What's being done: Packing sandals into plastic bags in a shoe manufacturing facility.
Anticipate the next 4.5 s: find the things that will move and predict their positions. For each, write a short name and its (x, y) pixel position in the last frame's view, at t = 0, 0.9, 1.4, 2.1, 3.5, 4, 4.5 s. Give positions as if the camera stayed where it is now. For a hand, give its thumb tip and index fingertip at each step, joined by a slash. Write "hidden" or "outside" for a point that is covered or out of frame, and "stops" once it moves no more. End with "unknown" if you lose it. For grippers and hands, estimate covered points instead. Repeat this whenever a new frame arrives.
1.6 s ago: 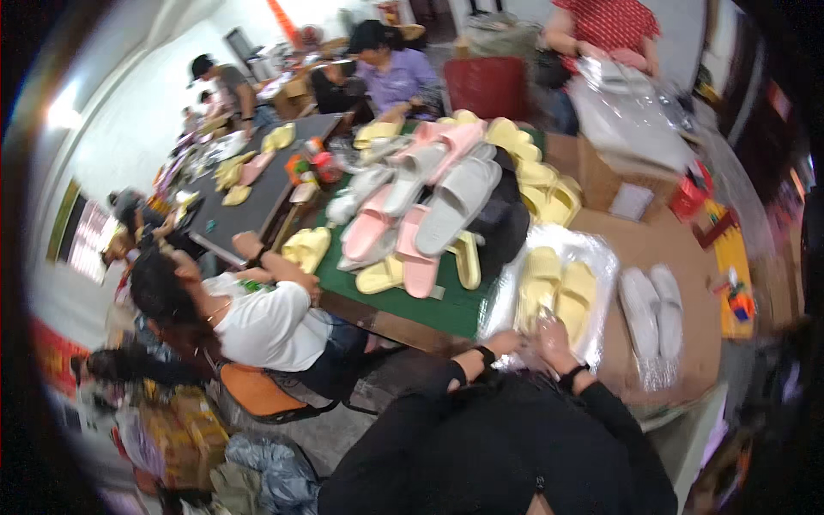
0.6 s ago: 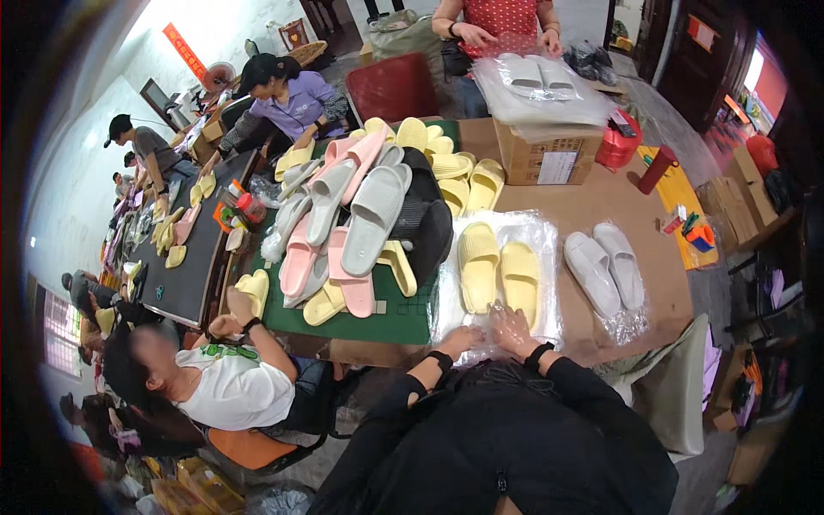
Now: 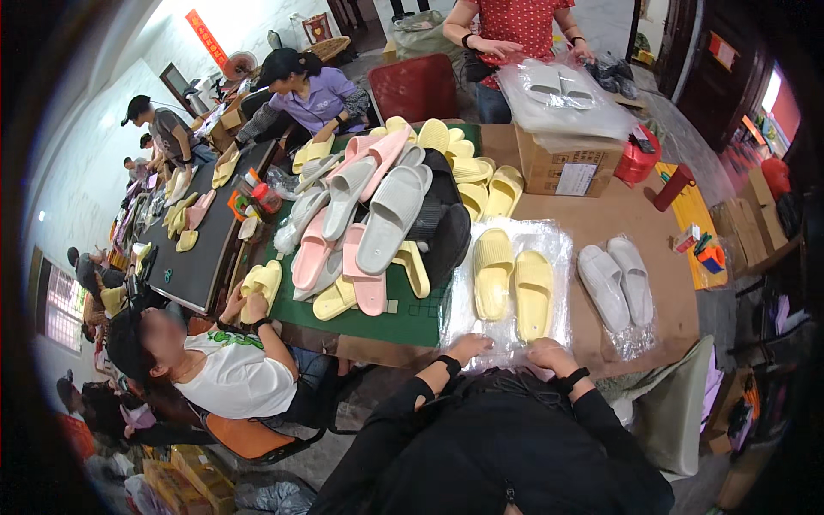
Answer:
clear plastic bag: (510, 303) (515, 296) (511, 290) (512, 287) (521, 281) (516, 285) (515, 286)
right hand: (524, 357)/(532, 354) (531, 340)/(539, 336) (527, 338)/(534, 332) (510, 341)/(509, 329) (519, 318)/(519, 310) (513, 329)/(512, 322) (502, 335)/(502, 319)

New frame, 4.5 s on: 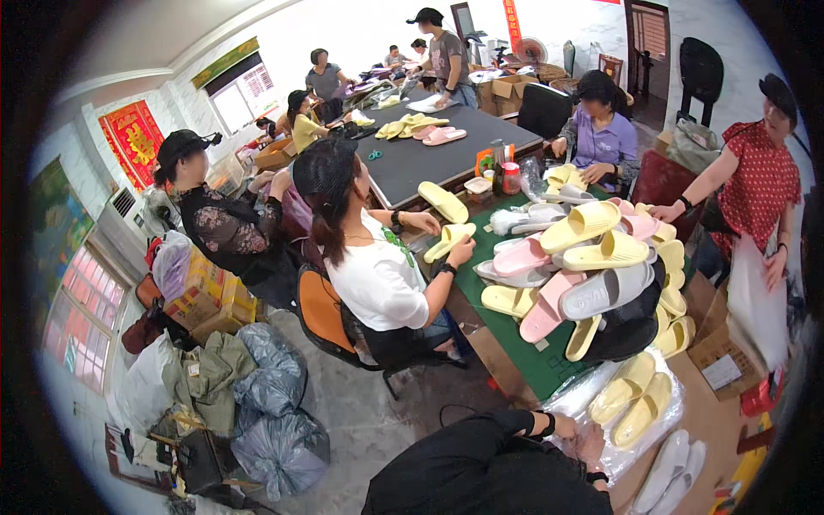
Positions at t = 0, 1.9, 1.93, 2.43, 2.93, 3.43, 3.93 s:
right hand: (577, 437)/(589, 427) (575, 441)/(588, 424) (575, 441)/(588, 425) (577, 439)/(589, 424) (588, 449)/(602, 433) (582, 440)/(592, 423) (591, 448)/(607, 431)

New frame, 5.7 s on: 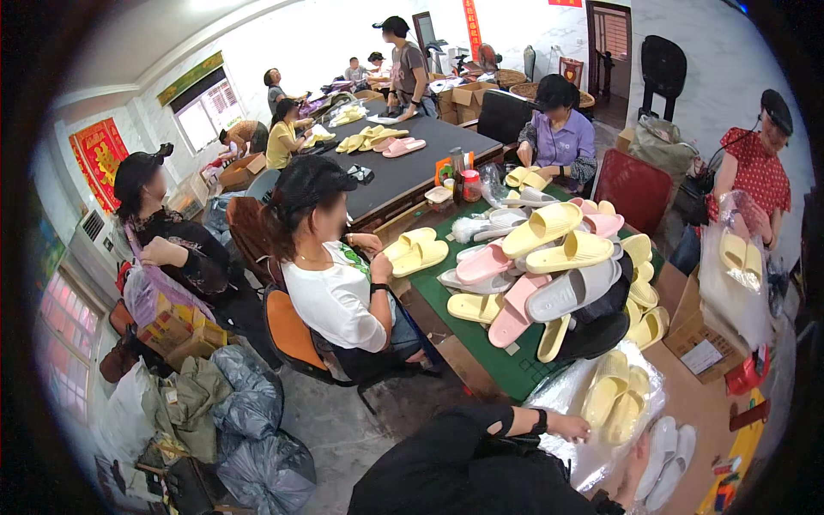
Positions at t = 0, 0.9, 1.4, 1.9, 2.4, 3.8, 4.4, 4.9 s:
pair of yellow sandals: (617, 395) (623, 405) (639, 408) (685, 420) (677, 428) (684, 430) stops
clear plastic bag: (610, 417) (617, 424) (636, 432) (674, 446) (666, 450) (672, 455) stops
left hand: (587, 438)/(585, 440) (595, 456)/(591, 460) (548, 439)/(553, 436) (543, 448)/(558, 440) (533, 445)/(552, 435) (550, 428)/(555, 426) (570, 341)/(574, 338) (552, 243)/(540, 232)
right hand: (641, 441)/(648, 433) (616, 442)/(606, 439) (657, 438)/(652, 428) (676, 453)/(679, 442) (676, 464)/(676, 451) (550, 442)/(561, 429) (542, 448)/(557, 436) (541, 445)/(561, 435)

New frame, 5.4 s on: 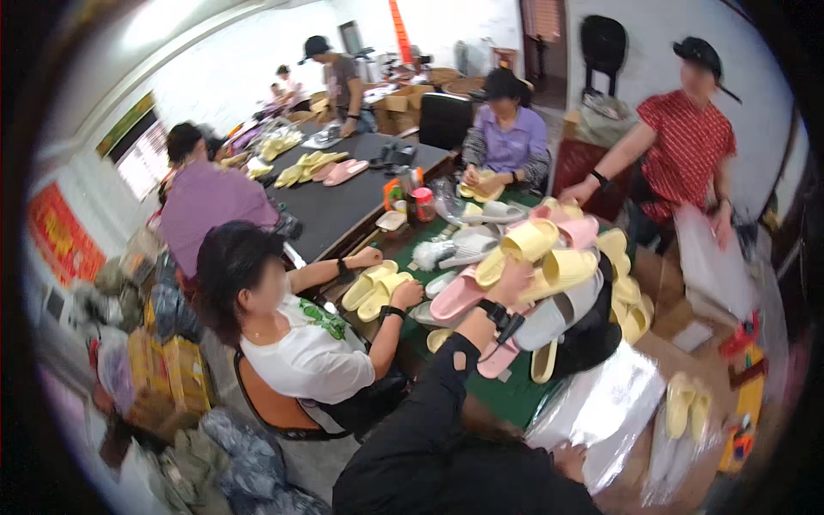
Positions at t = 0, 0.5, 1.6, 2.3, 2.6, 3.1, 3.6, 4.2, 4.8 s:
pair of yellow sandals: (538, 264) (534, 267) (629, 374) (611, 403) (613, 422) (599, 429) (598, 427) (602, 412) (613, 443)
left hand: (501, 264)/(504, 264) (527, 253)/(533, 255) (607, 360)/(621, 375) (599, 391)/(607, 407) (604, 408)/(613, 429) (550, 445)/(556, 432) (539, 453)/(548, 440) (545, 455)/(559, 446) (560, 455)/(574, 438)
right hand: (543, 453)/(561, 437) (549, 457)/(567, 442) (544, 446)/(555, 436) (595, 433)/(616, 421) (622, 439)/(644, 430) (617, 431)/(633, 416) (597, 433)/(600, 430) (596, 418)/(604, 413) (617, 458)/(612, 448)

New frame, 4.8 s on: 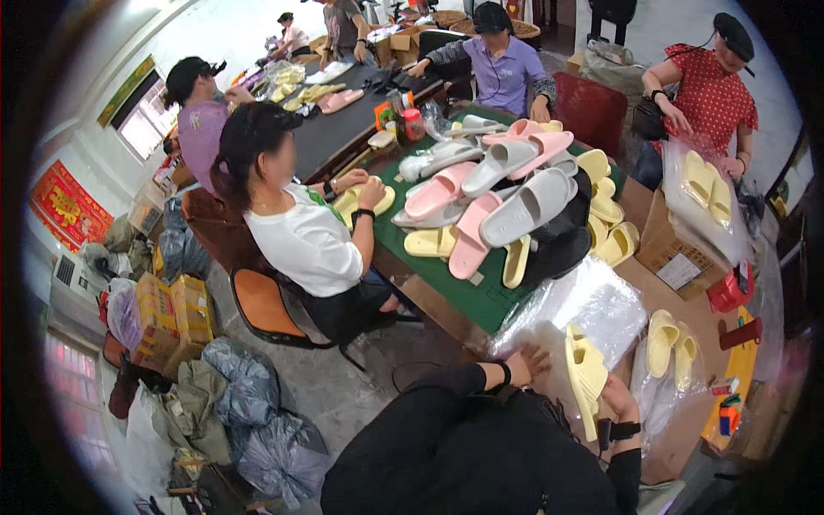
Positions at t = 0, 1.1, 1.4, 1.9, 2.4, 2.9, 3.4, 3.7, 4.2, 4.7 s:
pair of yellow sandals: (586, 373) (566, 397) (573, 407) (615, 409) (618, 397) (608, 369) (608, 336) (604, 349) (600, 333) (588, 335)
clear plastic bag: (573, 328) (573, 326) (572, 324) (570, 333) (572, 330) (578, 339) (590, 336) (591, 348) (592, 337) (582, 342)
left hand: (533, 383)/(549, 367) (546, 358)/(546, 360) (557, 368)/(567, 354) (581, 354)/(582, 351) (577, 375)/(593, 363) (577, 389)/(599, 381) (580, 394)/(598, 388) (562, 386)/(589, 359) (549, 357)/(569, 346) (547, 354)/(541, 334)
right hand: (589, 391)/(585, 380) (582, 404)/(575, 394) (580, 418)/(573, 411) (600, 415)/(600, 401) (589, 409)/(591, 405) (580, 385)/(588, 376) (587, 354)/(596, 348) (590, 350)/(596, 345) (576, 315)/(587, 304) (567, 370)/(572, 364)

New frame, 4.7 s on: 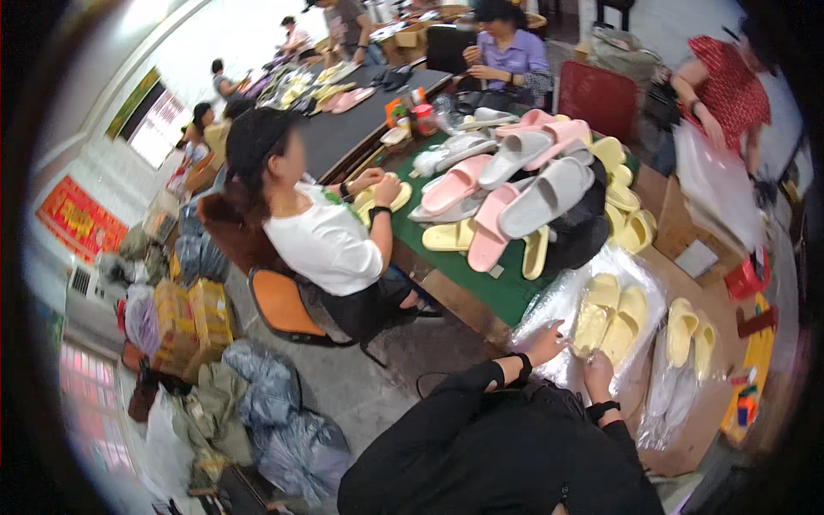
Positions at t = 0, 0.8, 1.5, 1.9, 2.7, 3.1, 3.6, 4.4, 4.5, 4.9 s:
left hand: (568, 343)/(561, 322) (557, 344)/(560, 339) (549, 344)/(554, 343) (555, 351)/(556, 350) (567, 356)/(567, 345) (569, 354)/(571, 357) (566, 353)/(569, 350) (558, 364)/(563, 364) stops
right hand: (588, 359)/(593, 352) (575, 372)/(577, 369) (571, 369)/(573, 368) (577, 364)/(588, 343) (578, 359)/(579, 354) (571, 355)/(574, 354) (567, 361)/(567, 359) (587, 362)/(596, 349) (588, 363)/(600, 346) (583, 359)/(593, 349)

